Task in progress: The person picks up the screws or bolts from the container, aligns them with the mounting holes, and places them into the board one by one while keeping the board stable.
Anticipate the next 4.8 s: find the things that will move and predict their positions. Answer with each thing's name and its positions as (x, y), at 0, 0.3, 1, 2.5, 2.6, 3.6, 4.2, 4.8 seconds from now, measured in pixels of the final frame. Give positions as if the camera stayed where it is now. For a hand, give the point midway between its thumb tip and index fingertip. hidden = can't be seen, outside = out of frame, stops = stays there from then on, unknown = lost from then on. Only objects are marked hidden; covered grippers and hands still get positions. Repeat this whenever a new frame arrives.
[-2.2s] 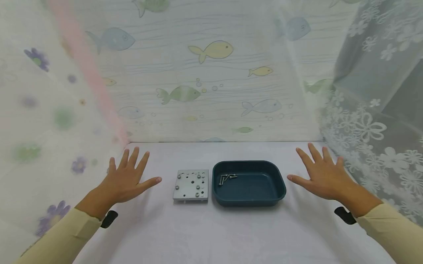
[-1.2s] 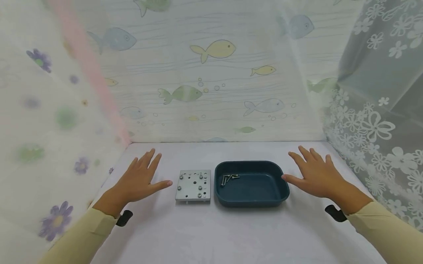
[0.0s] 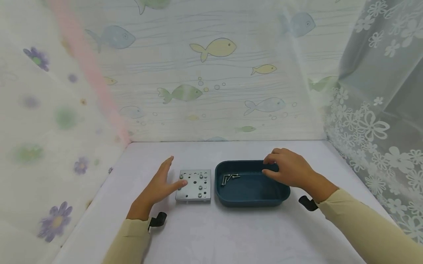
silver bolt: (235, 177) (235, 177) (235, 177) (235, 176) (235, 176) (235, 174) (233, 167) (228, 167)
left hand: (178, 168) (181, 171) (181, 180) (183, 184) stops
right hand: (262, 169) (256, 169) (241, 171) (232, 179) (232, 179) (233, 175) (231, 168) (226, 167)

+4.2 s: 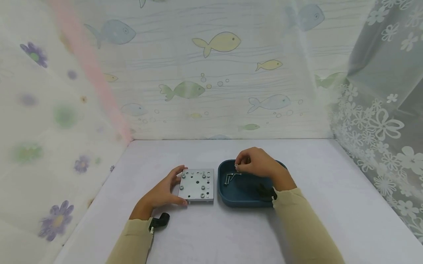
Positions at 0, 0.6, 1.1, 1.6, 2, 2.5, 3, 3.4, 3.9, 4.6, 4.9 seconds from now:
silver bolt: (237, 166) (232, 167) (220, 173) (211, 180) (208, 186) (206, 188) stops
right hand: (234, 168) (229, 167) (218, 174) (210, 181) (207, 184) (205, 188) (205, 190) stops

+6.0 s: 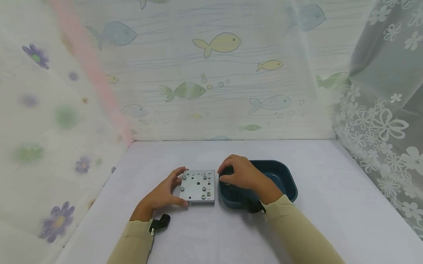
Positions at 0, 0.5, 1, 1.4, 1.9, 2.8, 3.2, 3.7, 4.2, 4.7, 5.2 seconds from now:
right hand: (218, 176) (225, 172) (231, 172) (229, 173) (225, 180) (225, 185) (226, 187) (226, 186) (227, 184) (228, 181) (228, 178)

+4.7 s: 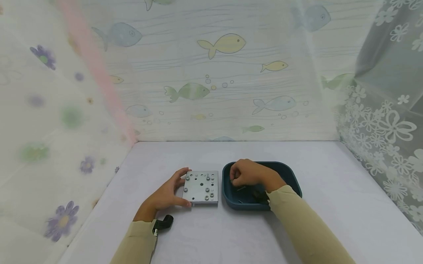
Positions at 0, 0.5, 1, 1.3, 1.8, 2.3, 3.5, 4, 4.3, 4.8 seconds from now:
silver bolt: (233, 181) (233, 178) (230, 181) (232, 178) (227, 176) (222, 176) (207, 181) (204, 181) stops
right hand: (232, 182) (231, 179) (230, 179) (231, 176) (226, 175) (221, 176) (205, 179) stops

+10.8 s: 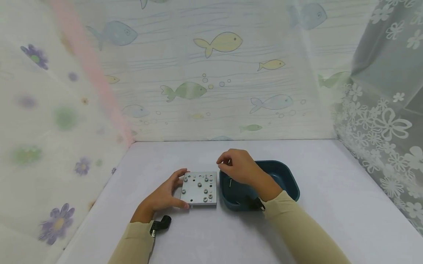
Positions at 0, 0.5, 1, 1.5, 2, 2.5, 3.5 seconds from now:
right hand: (217, 165) (229, 163) (234, 168) (231, 177) (230, 181) (235, 183) (234, 184)

